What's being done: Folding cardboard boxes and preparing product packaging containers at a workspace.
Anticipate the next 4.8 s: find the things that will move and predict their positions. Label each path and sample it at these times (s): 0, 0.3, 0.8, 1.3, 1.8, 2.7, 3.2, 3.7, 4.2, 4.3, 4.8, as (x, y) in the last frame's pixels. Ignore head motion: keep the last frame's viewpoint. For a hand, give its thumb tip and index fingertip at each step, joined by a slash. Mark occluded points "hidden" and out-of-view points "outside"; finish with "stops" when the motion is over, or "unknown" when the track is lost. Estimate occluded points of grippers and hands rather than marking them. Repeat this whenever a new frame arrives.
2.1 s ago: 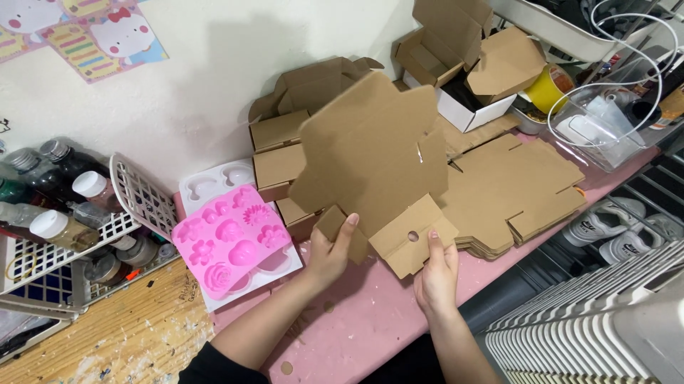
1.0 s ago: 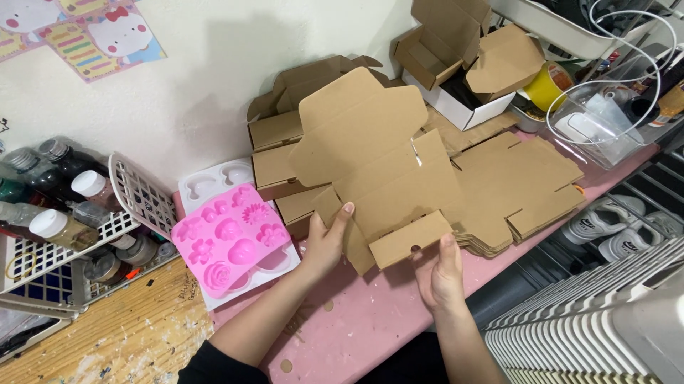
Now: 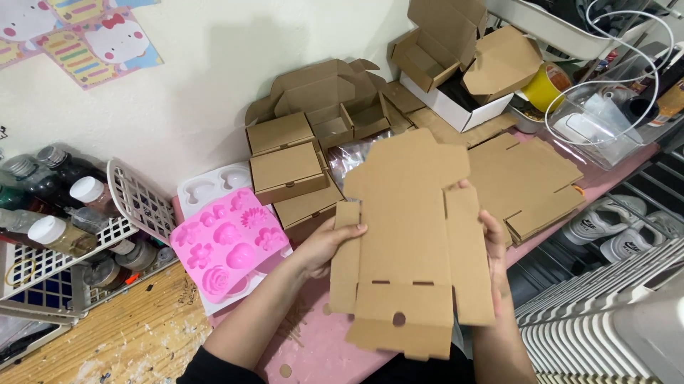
brown cardboard mailer box: (406, 243) (409, 245) (406, 239) (418, 232) (416, 238) (408, 236) (397, 243) (382, 261) (392, 252) (393, 252) (390, 246)
left hand: (363, 227)/(370, 219) (367, 229)/(370, 221) (355, 220)/(346, 189) (381, 283)/(362, 236) (364, 279)/(351, 249) (358, 274)/(344, 241) (384, 277)/(380, 222) (374, 302)/(377, 256) (379, 302)/(379, 249) (372, 312)/(373, 251) (382, 277)/(366, 249)
right hand: (503, 306)/(479, 217) (474, 262)/(475, 232) (469, 272)/(473, 247) (497, 255)/(484, 248) (485, 277)/(483, 248) (470, 265)/(488, 221) (415, 269)/(420, 227) (397, 298)/(394, 251) (403, 291)/(402, 251) (405, 287)/(405, 250) (394, 285)/(399, 243)

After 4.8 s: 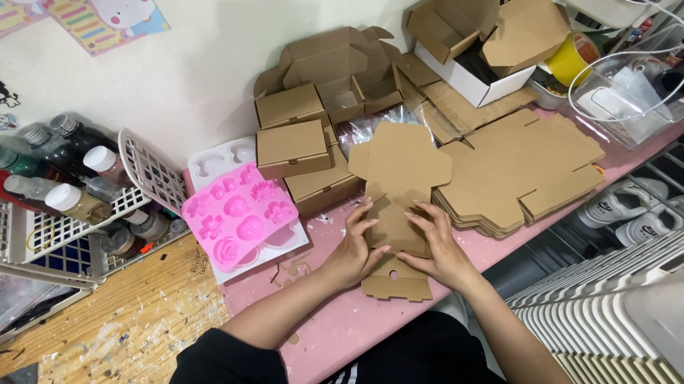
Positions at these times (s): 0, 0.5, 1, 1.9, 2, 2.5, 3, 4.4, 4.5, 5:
brown cardboard mailer box: (398, 219) (394, 222) (394, 219) (399, 208) (400, 211) (395, 212) (393, 205) (393, 205) (387, 209) (394, 211)
left hand: (388, 249)/(373, 220) (389, 276)/(386, 228) (386, 295)/(385, 219) (371, 249)/(363, 246) (370, 253)/(366, 250) (373, 251)/(366, 239) (379, 242)/(380, 224) (358, 239)/(362, 221) (355, 250)/(363, 231) (356, 225)/(341, 194)
right hand: (400, 257)/(407, 216) (387, 273)/(395, 207) (387, 267)/(390, 208) (441, 235)/(454, 195) (440, 255)/(448, 201) (427, 259)/(430, 210) (409, 265)/(429, 205) (415, 266)/(412, 236) (419, 265)/(412, 235) (404, 277)/(435, 206)

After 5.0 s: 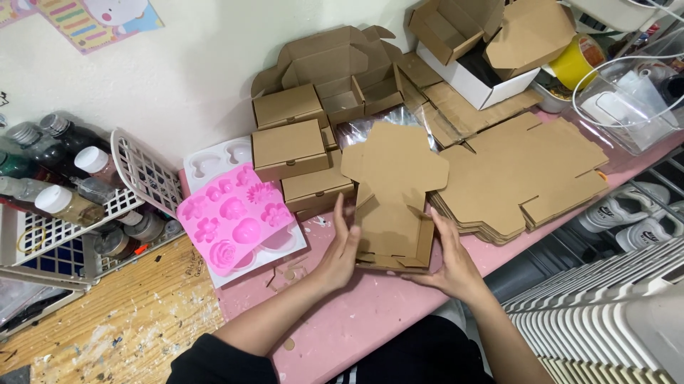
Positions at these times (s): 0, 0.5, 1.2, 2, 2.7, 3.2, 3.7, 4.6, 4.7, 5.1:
brown cardboard mailer box: (393, 213) (401, 213) (404, 210) (397, 214) (409, 215) (392, 191) (401, 219) (393, 231) stops
left hand: (355, 227)/(339, 195) (393, 256)/(353, 201) (377, 251)/(360, 209) (372, 238)/(370, 219) (392, 257)/(374, 212) (389, 246)/(365, 202) (384, 280)/(371, 210) (360, 229)/(370, 238) (360, 229)/(367, 236) (358, 238)/(348, 194)
right hand: (404, 280)/(435, 208) (403, 259)/(442, 207) (413, 240)/(417, 223) (409, 235)/(423, 209) (413, 229)/(422, 209) (403, 245)/(412, 213) (413, 278)/(438, 210) (434, 215)/(446, 191) (429, 218)/(447, 193) (418, 233)/(434, 187)

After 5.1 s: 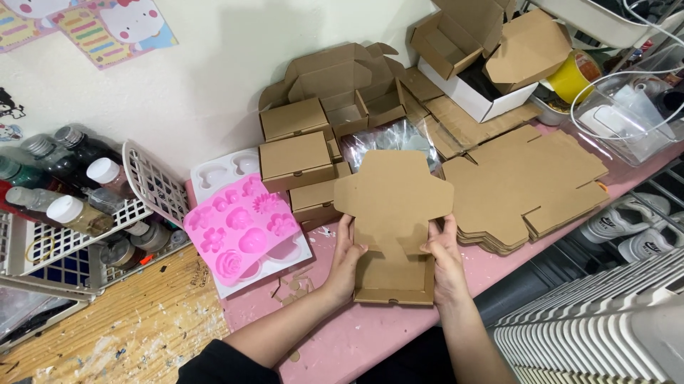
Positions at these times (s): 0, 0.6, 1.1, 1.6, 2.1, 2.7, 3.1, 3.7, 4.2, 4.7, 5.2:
brown cardboard mailer box: (394, 245) (394, 245) (393, 245) (391, 255) (389, 251) (389, 224) (384, 218) (385, 217) (385, 219) (385, 225) (381, 226)
left hand: (365, 249)/(354, 206) (372, 248)/(354, 210) (373, 249)/(360, 216) (368, 237)/(364, 224) (369, 232)/(365, 227) (375, 266)/(352, 205) (365, 254)/(326, 195) (372, 255)/(340, 191) (360, 253)/(342, 198) (360, 252)/(344, 200) (357, 245)/(339, 201)
right hand: (423, 244)/(439, 200) (425, 234)/(433, 202) (413, 240)/(428, 202) (433, 230)/(430, 221) (416, 226)/(415, 226) (417, 191)/(409, 182) (435, 223)/(438, 175) (428, 227)/(419, 202) (458, 187)/(434, 165) (423, 185)/(425, 166) (392, 182)/(384, 180)

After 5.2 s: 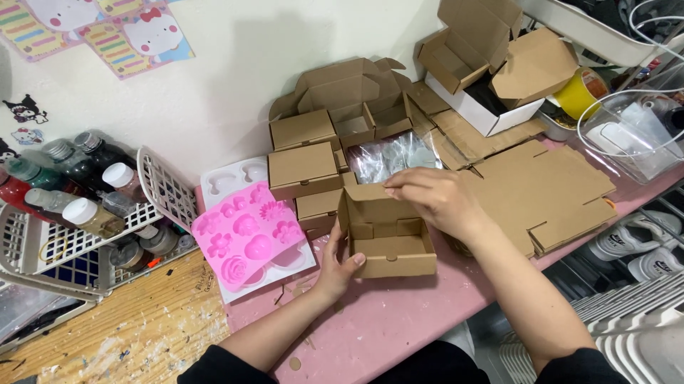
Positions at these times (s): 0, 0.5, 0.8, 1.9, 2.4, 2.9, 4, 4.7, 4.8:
brown cardboard mailer box: (389, 237) (381, 236) (343, 203) (338, 195) (368, 214) (375, 222) (419, 245) stops
clear plastic bag with gray piece: (423, 156) (423, 156) (423, 156) (436, 164) (430, 200) (371, 231) (417, 252) stops
left hand: (364, 255)/(347, 211) (358, 264)/(342, 215) (335, 245)/(309, 205) (336, 236)/(298, 196) (365, 253)/(322, 199) (368, 266)/(333, 204) (404, 280)/(377, 221) (399, 272)/(380, 221) (398, 270)/(380, 221)
right hand: (400, 194)/(393, 192) (462, 206)/(442, 161) (459, 200)/(454, 180) (454, 171)/(446, 163) (454, 225)/(462, 207) (399, 253)/(379, 235) (451, 255)/(449, 237) (479, 238)/(459, 221) (471, 236)/(454, 219)

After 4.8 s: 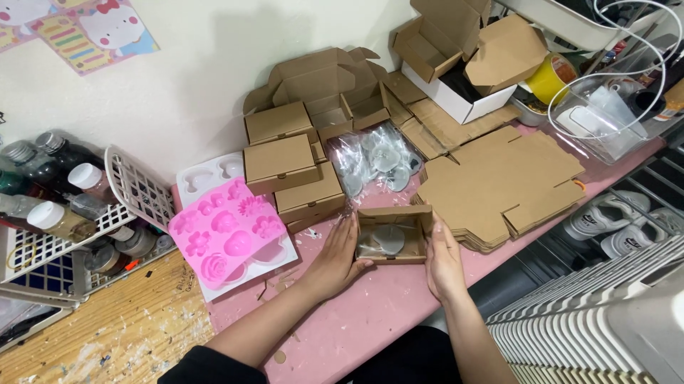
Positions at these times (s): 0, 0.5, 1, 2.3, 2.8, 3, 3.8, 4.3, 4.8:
brown cardboard mailer box: (393, 235) (390, 237) (384, 237) (382, 239) (386, 241) (393, 247) (334, 223) (336, 179) (278, 121)
left hand: (372, 262)/(353, 215) (371, 265)/(358, 216) (371, 259)/(363, 223) (369, 270)/(369, 228) (366, 275)/(362, 218) (370, 282)/(369, 224) (276, 173)/(253, 159) (253, 188)/(242, 171) (327, 207)/(309, 182)
right hand: (441, 224)/(426, 209) (430, 230)/(420, 222) (398, 262)/(396, 227) (400, 260)/(395, 237) (402, 274)/(405, 229) (403, 279)/(412, 229) (357, 246)/(347, 186) (356, 199)/(356, 145) (294, 134)/(291, 106)

